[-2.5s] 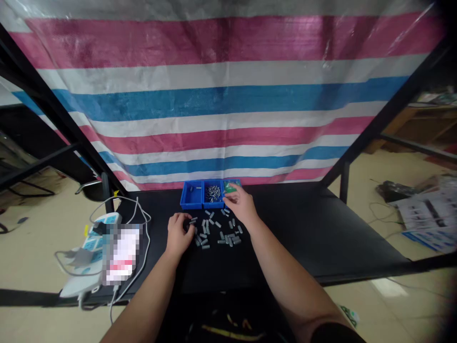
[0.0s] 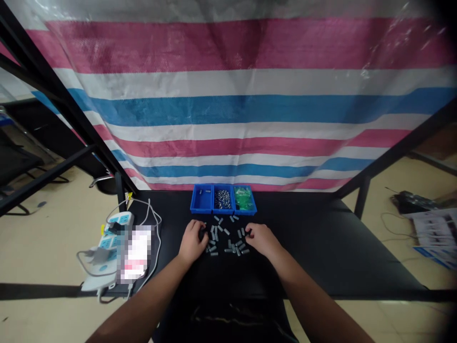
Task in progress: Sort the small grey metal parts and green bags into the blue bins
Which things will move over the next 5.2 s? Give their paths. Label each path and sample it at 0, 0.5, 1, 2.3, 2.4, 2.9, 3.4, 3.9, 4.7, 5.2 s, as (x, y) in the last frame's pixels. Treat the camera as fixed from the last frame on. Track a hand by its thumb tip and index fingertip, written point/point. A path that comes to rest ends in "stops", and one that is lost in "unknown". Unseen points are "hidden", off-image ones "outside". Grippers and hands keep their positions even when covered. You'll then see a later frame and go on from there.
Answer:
small grey metal cylinder: (247, 233) (218, 211) hidden hidden hidden hidden hidden hidden hidden hidden
left hand: (205, 232)/(206, 229) (198, 242)/(200, 234) (196, 240)/(200, 236) (202, 231)/(208, 224) (203, 229)/(208, 226) (202, 231)/(206, 226) (198, 222)/(201, 222) (195, 213)/(194, 205) (208, 230)/(210, 225) (206, 227)/(207, 227)
right hand: (249, 237)/(245, 233) (221, 213)/(220, 212) (240, 226)/(239, 221) (242, 239)/(241, 241) (241, 237)/(240, 239) (216, 213)/(213, 205) (224, 227)/(218, 223) (221, 225)/(224, 226) (220, 227)/(216, 221) (213, 214)/(215, 211)

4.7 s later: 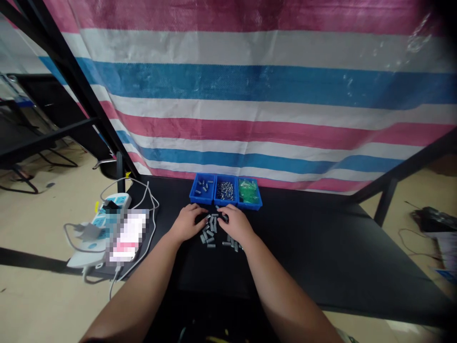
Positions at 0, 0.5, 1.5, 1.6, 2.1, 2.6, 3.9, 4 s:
left hand: (206, 219)/(209, 214) (205, 216)/(206, 216) (197, 202)/(195, 197) (201, 207)/(200, 205) (207, 224)/(209, 219) (205, 221)/(208, 217) (206, 221)/(209, 218) (206, 226)/(209, 223)
right hand: (220, 217)/(216, 211) (214, 202)/(216, 199) (220, 211)/(220, 213) (216, 206)/(219, 208) (220, 210)/(219, 207) (222, 214)/(221, 212) (239, 224)/(235, 223) (234, 218)/(232, 218)

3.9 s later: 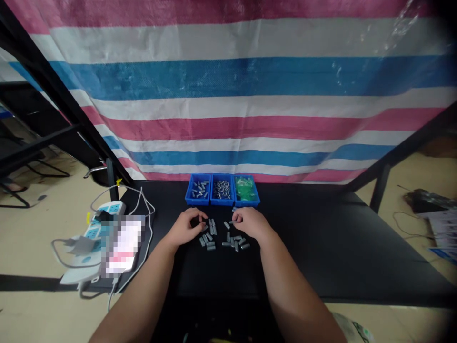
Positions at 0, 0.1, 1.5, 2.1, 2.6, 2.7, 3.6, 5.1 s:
small grey metal cylinder: hidden hidden (200, 233) (201, 227) (198, 214) (195, 204) hidden hidden
left hand: (204, 223)/(207, 220) (205, 229)/(207, 225) (194, 210)/(196, 208) (196, 229)/(201, 225) (197, 216)/(197, 215) (194, 206)/(193, 202) (194, 215)/(194, 213) (195, 211)/(197, 209)
right hand: (238, 224)/(234, 223) (233, 218)/(230, 218) (217, 230)/(212, 223) (213, 222)/(212, 221) (214, 213)/(214, 213) (215, 219)/(212, 216) (207, 206)/(210, 201) (208, 223)/(207, 217)

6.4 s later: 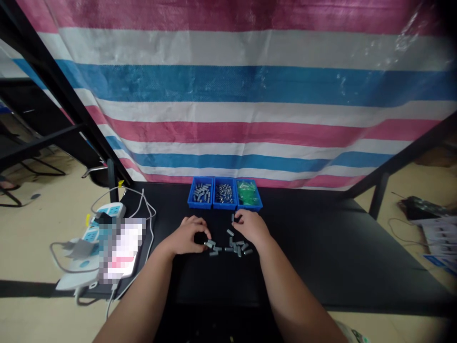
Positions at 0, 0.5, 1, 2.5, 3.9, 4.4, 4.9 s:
small grey metal cylinder: hidden hidden hidden hidden (227, 217) (216, 222) hidden
small grey metal cylinder: (208, 245) (206, 228) (205, 220) hidden hidden hidden hidden
small grey metal cylinder: (214, 253) (214, 253) (214, 253) (214, 253) (213, 247) (211, 233) (209, 220)
small grey metal cylinder: (233, 218) (219, 220) hidden hidden hidden hidden hidden
left hand: (205, 249)/(210, 240) (202, 231)/(206, 227) (201, 228)/(205, 225) (203, 215)/(202, 214) (214, 253)/(216, 244) (212, 242)/(216, 235) (210, 223)/(208, 223)
right hand: (234, 223)/(235, 219) (221, 222)/(219, 221) (215, 211)/(217, 202) (226, 207)/(234, 213) (230, 220)/(229, 219) (214, 220)/(219, 219) (225, 213)/(226, 215)

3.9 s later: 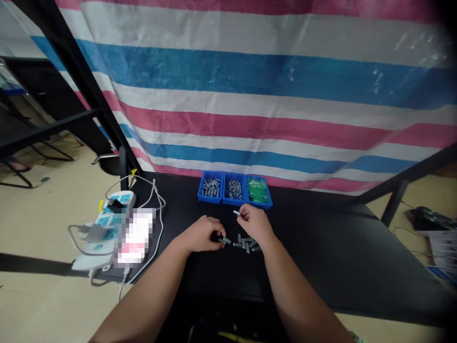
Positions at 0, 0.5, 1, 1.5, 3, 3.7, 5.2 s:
small grey metal cylinder: hidden (227, 231) (227, 230) (227, 230) (220, 205) hidden hidden
small grey metal cylinder: (236, 212) (226, 217) hidden hidden hidden hidden hidden
small grey metal cylinder: (222, 241) (220, 227) (219, 214) hidden hidden hidden hidden
left hand: (223, 247)/(225, 238) (222, 236)/(225, 230) (220, 217)/(217, 217) (207, 200)/(205, 193) (221, 208)/(219, 205) (217, 211)/(216, 210) (217, 217)/(213, 217)
right hand: (239, 216)/(239, 215) (224, 215)/(229, 214) (236, 209)/(236, 210) (246, 196)/(241, 195) (256, 239)/(256, 233) (237, 225)/(241, 222) (240, 223)/(240, 221)

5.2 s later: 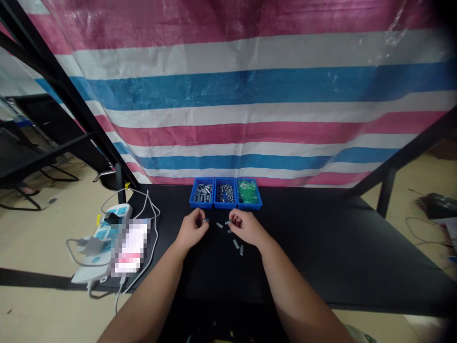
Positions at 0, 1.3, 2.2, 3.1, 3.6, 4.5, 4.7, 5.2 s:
small grey metal cylinder: (236, 244) (236, 244) (236, 244) (236, 244) (236, 244) hidden hidden (218, 211)
small grey metal cylinder: (219, 225) (219, 225) (207, 213) hidden hidden hidden hidden hidden
small grey metal cylinder: (230, 231) (230, 230) (215, 198) hidden hidden hidden hidden hidden
left hand: (208, 221)/(205, 221) (202, 212)/(203, 205) (208, 215)/(209, 214) (198, 207)/(200, 203) (209, 218)/(209, 218) (211, 220)/(211, 220) (210, 219)/(210, 218) (202, 211)/(202, 213)
right hand: (231, 225)/(231, 223) (232, 229)/(228, 225) (220, 216)/(221, 204) (229, 195)/(225, 192) (221, 195)/(220, 192) (233, 242)/(232, 242) (232, 241)/(232, 241) (216, 210)/(219, 209)

